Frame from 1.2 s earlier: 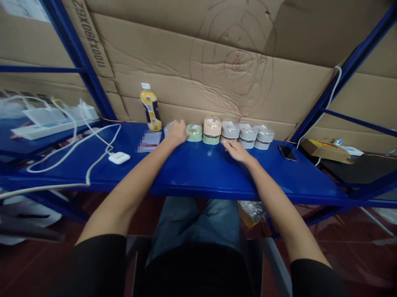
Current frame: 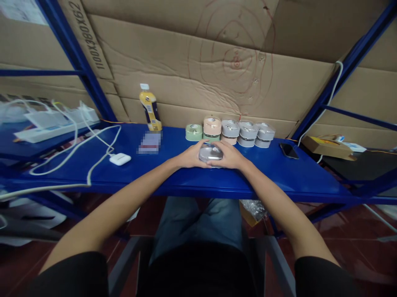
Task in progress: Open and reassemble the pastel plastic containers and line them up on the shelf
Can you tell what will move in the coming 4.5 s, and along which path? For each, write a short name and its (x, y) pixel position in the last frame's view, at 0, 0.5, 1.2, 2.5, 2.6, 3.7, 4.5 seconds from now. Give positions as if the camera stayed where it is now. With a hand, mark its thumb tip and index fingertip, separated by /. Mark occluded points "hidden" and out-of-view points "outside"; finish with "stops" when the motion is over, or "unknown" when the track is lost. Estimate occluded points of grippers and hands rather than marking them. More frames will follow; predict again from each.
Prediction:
green plastic container: (194, 132) (194, 132) (194, 132) (194, 132) (194, 132) (188, 136) (173, 135)
gray plastic container: (211, 153) (212, 153) (211, 153) (214, 156) (213, 155) (188, 124) (174, 122)
peach plastic container: (212, 125) (212, 125) (212, 125) (212, 125) (212, 125) (207, 126) (191, 124)
green plastic container: (212, 138) (212, 138) (212, 138) (212, 138) (212, 138) (206, 138) (191, 137)
gray plastic container: (231, 128) (231, 128) (231, 128) (231, 128) (231, 128) (224, 127) (210, 125)
peach plastic container: (230, 140) (230, 140) (230, 140) (230, 140) (230, 140) (223, 140) (209, 139)
gray plastic container: (248, 130) (248, 130) (248, 130) (248, 130) (248, 130) (242, 130) (229, 128)
gray plastic container: (246, 142) (246, 142) (246, 142) (246, 142) (246, 142) (240, 142) (227, 141)
gray plastic container: (265, 132) (265, 132) (265, 132) (265, 132) (265, 132) (258, 131) (249, 127)
gray plastic container: (263, 144) (263, 144) (263, 144) (263, 144) (263, 144) (256, 142) (243, 137)
left hand: (210, 167)/(211, 140) (209, 159)/(211, 153) (210, 161)/(207, 140) (213, 170)/(216, 143) (209, 166)/(211, 141) (185, 121)/(181, 118) (168, 116)/(161, 113)
right hand: (206, 164)/(208, 145) (229, 141)/(232, 137) (223, 150)/(222, 133) (210, 166)/(206, 148) (213, 155)/(209, 142) unknown

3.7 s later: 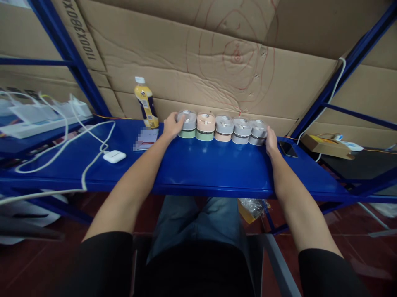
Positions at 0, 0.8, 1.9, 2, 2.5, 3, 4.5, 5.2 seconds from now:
green plastic container: (187, 133) (170, 131) stops
gray plastic container: (187, 120) (172, 119) stops
peach plastic container: (206, 123) (190, 120) stops
green plastic container: (205, 135) (189, 134) stops
gray plastic container: (224, 125) (209, 122) stops
peach plastic container: (223, 137) (208, 136) stops
gray plastic container: (242, 127) (228, 125) stops
gray plastic container: (240, 139) (226, 138) stops
gray plastic container: (259, 129) (249, 124) (210, 153) (210, 153) (190, 141) (207, 149) (264, 145) (259, 137)
gray plastic container: (256, 140) (244, 135) (244, 135) (244, 135) (244, 135) (244, 135) (244, 135) (242, 139)
left hand: (184, 117)/(179, 114) (166, 111)/(158, 109) (210, 164)/(211, 146) (210, 163)/(212, 152) (191, 147)/(190, 144) (207, 158)/(205, 137) (212, 165)/(211, 145) (212, 164)/(212, 147)

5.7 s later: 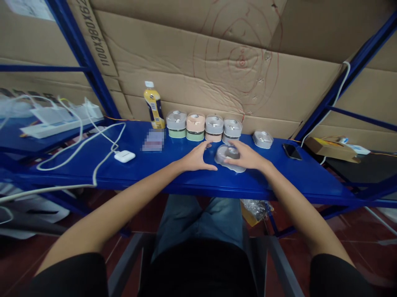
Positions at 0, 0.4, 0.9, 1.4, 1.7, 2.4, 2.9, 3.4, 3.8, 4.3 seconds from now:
gray plastic container: (230, 157) (216, 155) (209, 146) (209, 148) (215, 152) (214, 156) (220, 159) (223, 160) (248, 146) (248, 136)
left hand: (217, 171)/(215, 141) (214, 168)/(215, 143) (207, 154)/(206, 150) (207, 155)/(206, 142) (215, 165)/(213, 140) (213, 168)/(213, 144) (215, 167)/(216, 146) (215, 164)/(216, 148) (213, 161)/(214, 155) (213, 162)/(213, 158)
right hand: (223, 161)/(226, 142) (215, 159)/(216, 142) (237, 153)/(242, 142) (238, 154)/(243, 140) (221, 160)/(217, 141) (218, 165)/(214, 147) (224, 167)/(221, 150) (227, 172)/(226, 151) (247, 152)/(254, 144) (228, 131)/(240, 125)

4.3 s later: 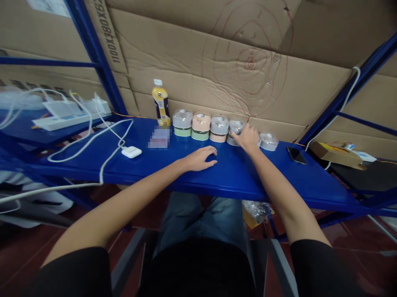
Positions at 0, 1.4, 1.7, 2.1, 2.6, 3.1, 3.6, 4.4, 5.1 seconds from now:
gray plastic container: (237, 128) (218, 154) (218, 151) (202, 142) (217, 153) (217, 153) (234, 140) (272, 134) (272, 134)
gray plastic container: (233, 140) (233, 140) (233, 140) (233, 140) (233, 140) (233, 140) (235, 139) (236, 137) (219, 155)
left hand: (217, 162)/(218, 158) (215, 165)/(217, 151) (214, 159)/(214, 153) (202, 149)/(198, 144) (215, 165)/(212, 138) (215, 167)/(214, 146) (213, 159)/(208, 141) (212, 157)/(209, 144) (213, 168)/(212, 141)
right hand: (233, 132)/(245, 127) (229, 149)/(231, 137) (233, 147)/(237, 136) (238, 162)/(238, 147) (222, 157)/(219, 138) (213, 164)/(210, 145) (236, 151)/(238, 132) (241, 138)/(246, 127) unknown

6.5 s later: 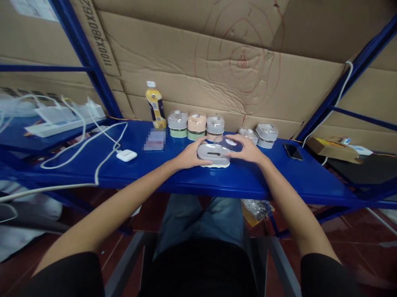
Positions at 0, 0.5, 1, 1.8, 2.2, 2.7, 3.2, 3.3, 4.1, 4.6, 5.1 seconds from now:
gray plastic container: (215, 124) (215, 124) (215, 124) (215, 124) (215, 124) (220, 118) (214, 154) (213, 155) (206, 142) (213, 153) (213, 153)
gray plastic container: (213, 153) (213, 154) (214, 154) (233, 146) (232, 143) (232, 139) (231, 135) stops
left hand: (212, 163)/(210, 138) (212, 167)/(211, 139) (212, 168)/(210, 141) (210, 159)/(210, 149) (210, 159)/(211, 151) (211, 158)/(210, 147) (211, 166)/(211, 141) (211, 167)/(212, 142) (202, 147)/(201, 146) (212, 162)/(209, 139) (212, 166)/(210, 141)
right hand: (224, 155)/(222, 137) (208, 166)/(204, 146) (215, 164)/(211, 146) (233, 152)/(239, 142) (220, 129)/(226, 125) (217, 123)/(229, 116) (219, 168)/(213, 144) (214, 168)/(211, 143) (236, 148)/(237, 137) (222, 160)/(218, 141) (213, 164)/(208, 144)

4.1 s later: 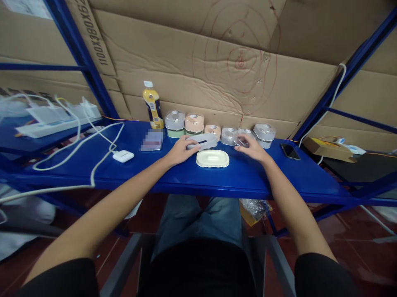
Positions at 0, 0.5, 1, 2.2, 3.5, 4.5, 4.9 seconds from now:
gray plastic container: (204, 142) (212, 153) (211, 154) (247, 126) (249, 129) stops
peach plastic container: (213, 131) (213, 131) (213, 131) (213, 131) (208, 153) (204, 144) (210, 153)
left hand: (200, 148)/(199, 146) (210, 163)/(207, 139) (210, 166)/(208, 141) (205, 155)/(201, 144) (207, 167)/(206, 141) (200, 150)/(198, 144) (208, 166)/(206, 140)
right hand: (234, 148)/(235, 137) (220, 160)/(216, 142) (211, 164)/(206, 145) (237, 129)/(244, 120) (206, 163)/(205, 143) (234, 155)/(235, 142) (212, 161)/(207, 143)

